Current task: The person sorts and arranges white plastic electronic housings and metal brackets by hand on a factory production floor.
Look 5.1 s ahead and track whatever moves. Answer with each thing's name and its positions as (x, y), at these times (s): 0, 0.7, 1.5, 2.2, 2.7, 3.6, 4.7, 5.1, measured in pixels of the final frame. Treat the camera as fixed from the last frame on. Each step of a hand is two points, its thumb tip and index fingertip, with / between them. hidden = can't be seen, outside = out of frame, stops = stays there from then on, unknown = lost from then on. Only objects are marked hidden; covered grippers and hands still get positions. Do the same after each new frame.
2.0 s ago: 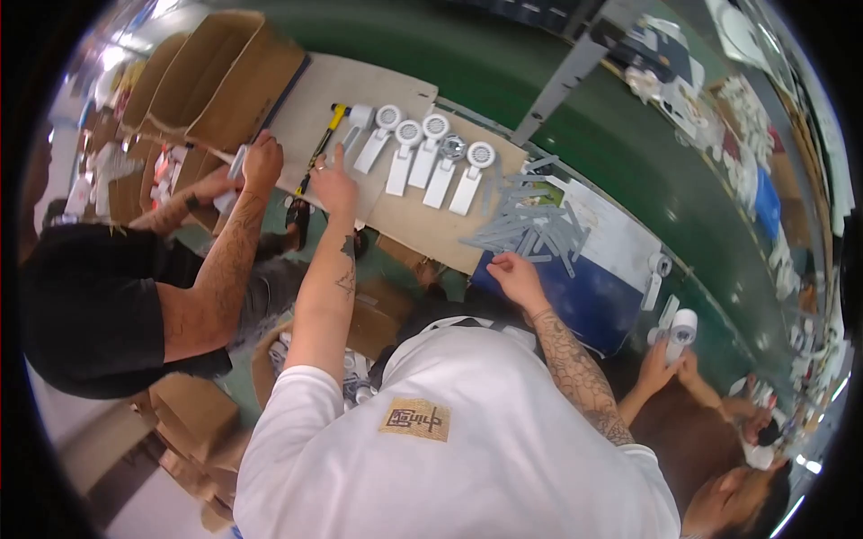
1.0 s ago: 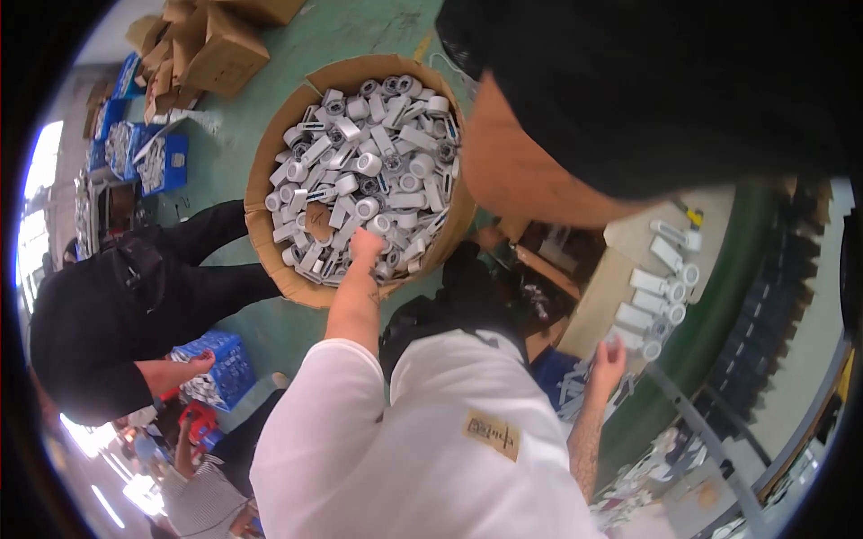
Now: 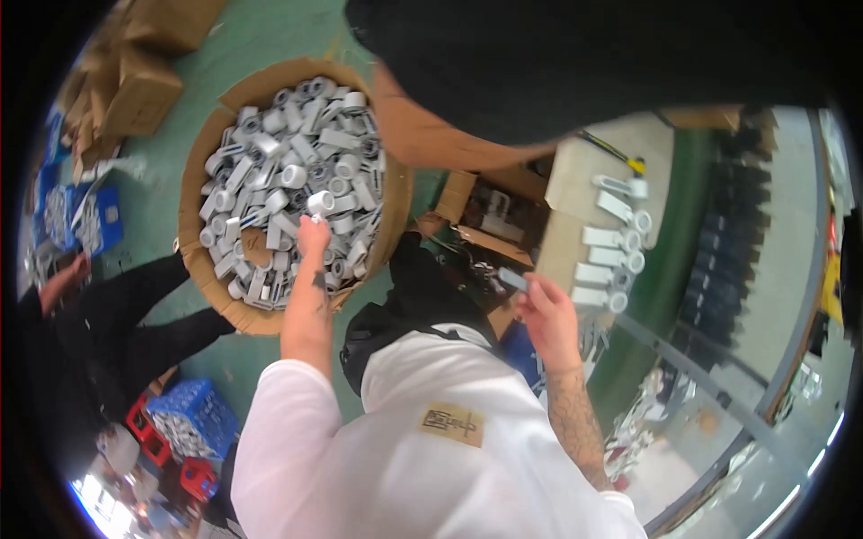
white handheld fan housing: (317, 212) (436, 226) (431, 238) (552, 286) (567, 314) (596, 345) (444, 223) (402, 237)
gray plastic cover strip: (514, 279) (445, 244) (421, 262) hidden hidden hidden hidden hidden
left hand: (326, 223)/(315, 223) (420, 217)/(441, 222) (445, 280)/(431, 241) (536, 315)/(525, 318) (552, 331)/(543, 342) (481, 330)/(476, 334) (442, 269)/(442, 281) (403, 262)/(413, 266)
right hand: (535, 285)/(531, 273) (457, 265)/(455, 229) (431, 258)/(419, 237) (546, 275)/(534, 274) (564, 297)/(556, 304) (589, 335)/(592, 348) (435, 227)/(432, 244) (402, 249)/(392, 248)

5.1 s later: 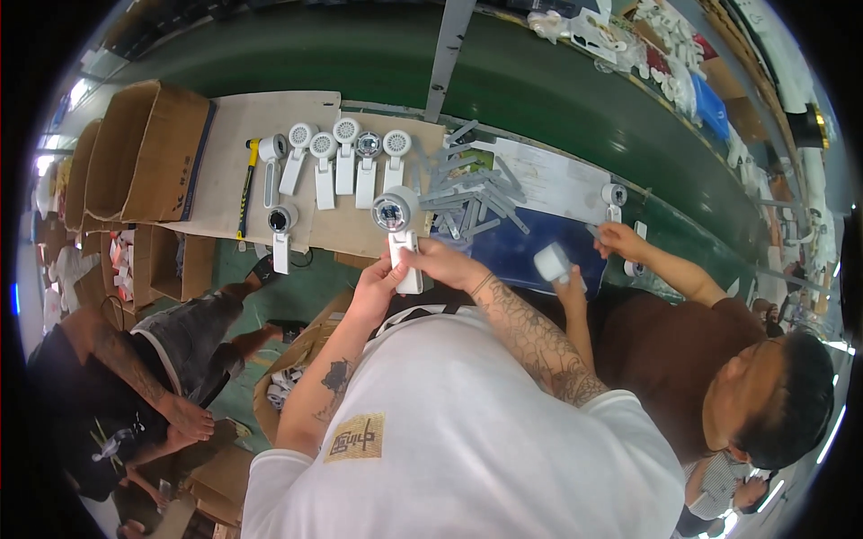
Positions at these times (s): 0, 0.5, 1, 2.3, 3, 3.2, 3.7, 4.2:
white handheld fan housing: (401, 237) (438, 213) (434, 208) (450, 215) (456, 221) (456, 220) (467, 220) (486, 196)
gray plastic cover strip: hidden (521, 202) (464, 242) hidden (456, 251) (457, 246) (458, 245) hidden
left hand: (402, 263)/(412, 266) (435, 244)/(414, 246) (417, 224)/(437, 223) (440, 235)/(448, 223) (441, 238)/(458, 242) (464, 255)/(462, 243) (468, 255)/(474, 257) (474, 238)/(470, 247)
right hand: (401, 249)/(391, 248) (518, 197)/(523, 191) (459, 209)/(456, 209) (465, 212)/(468, 215) (471, 214)/(452, 205) (468, 214)/(452, 203) (477, 213)/(448, 209) (481, 180)/(466, 193)

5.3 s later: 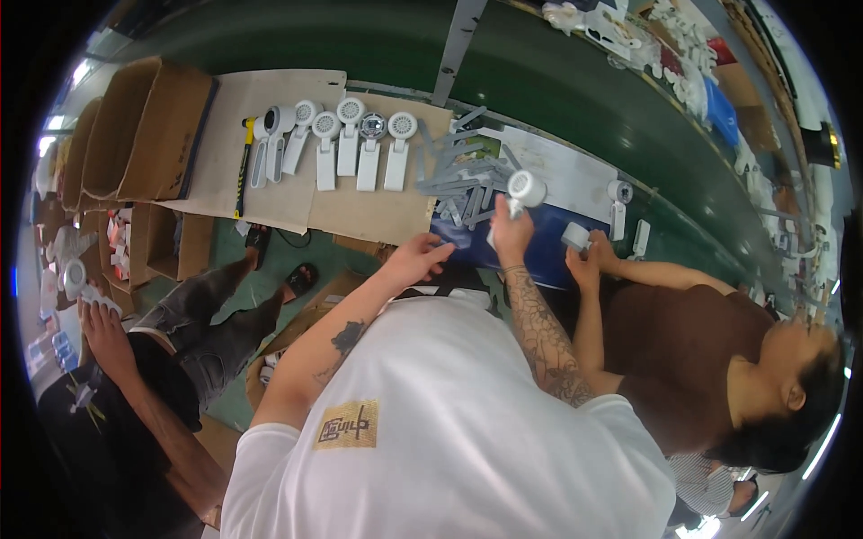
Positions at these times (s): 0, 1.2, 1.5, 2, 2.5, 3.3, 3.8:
white handheld fan housing: (515, 203) (513, 202) (508, 210) (502, 202) (482, 191) (470, 178) (464, 175)
left hand: (450, 241)/(443, 247) (487, 250)/(483, 261) (485, 254)/(480, 266) (459, 225)/(477, 257) (457, 224)/(465, 241) (435, 208)/(452, 231) (436, 218)/(447, 238)
right hand: (499, 197)/(499, 206) (508, 192)/(489, 208) (512, 196)/(495, 209) (534, 195)/(486, 188) (491, 184)/(477, 179) (478, 195)/(447, 179) (458, 191)/(457, 176)

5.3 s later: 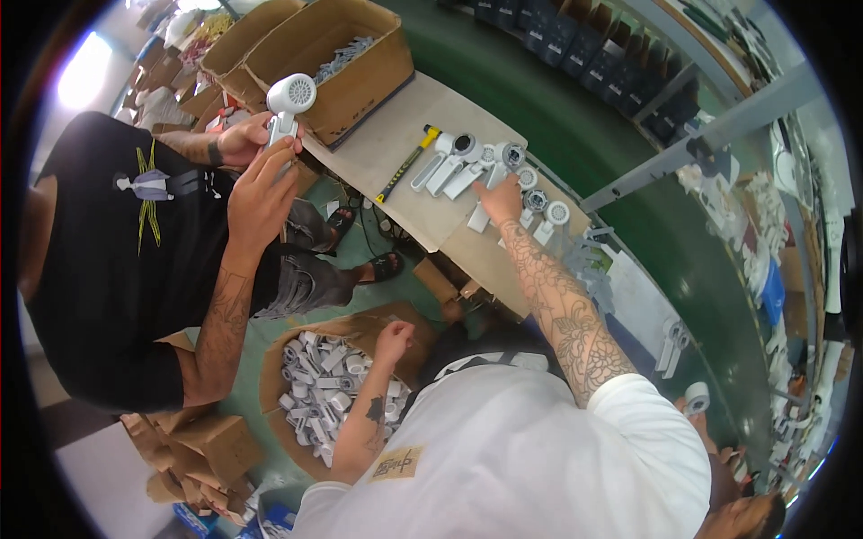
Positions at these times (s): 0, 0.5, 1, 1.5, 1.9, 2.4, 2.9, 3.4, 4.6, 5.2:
round cardboard box of fan housings: (340, 384) (340, 384) (340, 384) (340, 384) (340, 384) (340, 384) (333, 436) (335, 424) (318, 386) (322, 398)
left hand: (411, 326)/(412, 328) (441, 355)/(439, 356) (443, 375)/(440, 375) (450, 390)/(449, 393) (445, 441)/(449, 444) (416, 442)/(419, 448) (411, 478)/(412, 483) (427, 473)/(427, 472) (445, 469)/(446, 465) (378, 504)/(387, 507)
right hand: (475, 184)/(510, 179) (475, 179)/(495, 177) (496, 189)/(505, 185) (440, 257)/(442, 258) (468, 368)/(471, 355) (466, 270)/(472, 265) (419, 396)/(438, 382) (443, 386)/(450, 385) (416, 330)/(422, 329) (412, 367)/(429, 363)

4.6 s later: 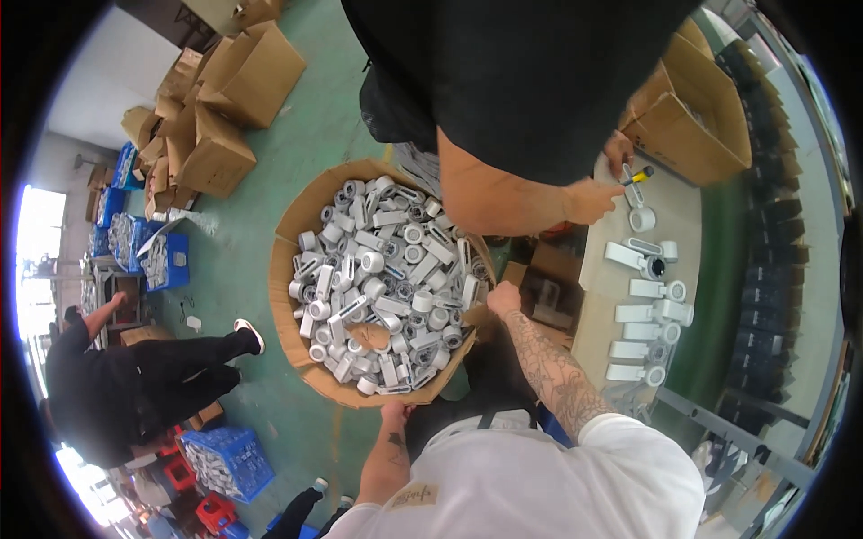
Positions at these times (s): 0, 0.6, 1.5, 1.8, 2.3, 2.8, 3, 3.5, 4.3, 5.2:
round cardboard box of fan housings: (382, 283) (371, 289) (368, 294) (381, 292) (388, 297) (388, 297) (388, 297) (377, 297) (377, 289) (374, 277)
left hand: (400, 401)/(402, 396) (319, 387)/(322, 392) (362, 408)/(363, 414) (371, 396)/(373, 401) (427, 376)/(423, 375) (423, 346)/(418, 344) (419, 371)/(406, 366) (413, 370)/(409, 373) (316, 365)/(316, 370) (332, 393)/(333, 395)
right hand: (493, 292)/(496, 294) (466, 321)/(477, 326) (494, 299)/(491, 308) (693, 154)/(701, 151) (689, 171)/(695, 166) (636, 260)/(620, 254) (547, 307)/(534, 310) (473, 359)/(477, 365) (445, 365)/(452, 372) (468, 331)/(472, 335)

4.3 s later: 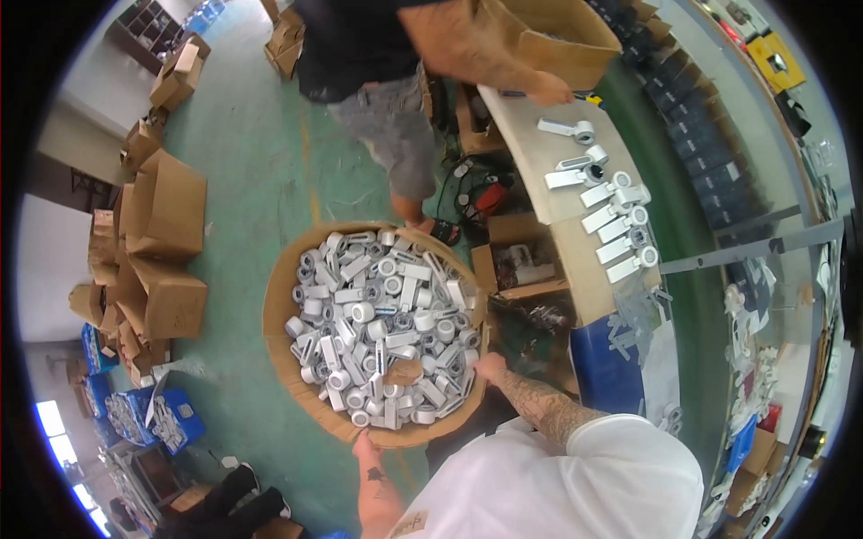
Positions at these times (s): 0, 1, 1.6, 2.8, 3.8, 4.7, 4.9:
round cardboard box of fan housings: (378, 331) (370, 324) (389, 312) (389, 296) (397, 300) (396, 296) (387, 303)
left hand: (365, 428)/(368, 433) (393, 444)/(395, 445) (424, 421)/(427, 418) (446, 397)/(453, 404) (429, 378)/(424, 379) (392, 399)/(388, 399) (381, 412)/(378, 409)
right hand: (474, 361)/(483, 364) (476, 321)/(481, 323) (498, 280)/(498, 280) (485, 244)/(487, 245) (530, 379)/(542, 374) (503, 337)/(501, 339) (485, 335)/(484, 337)

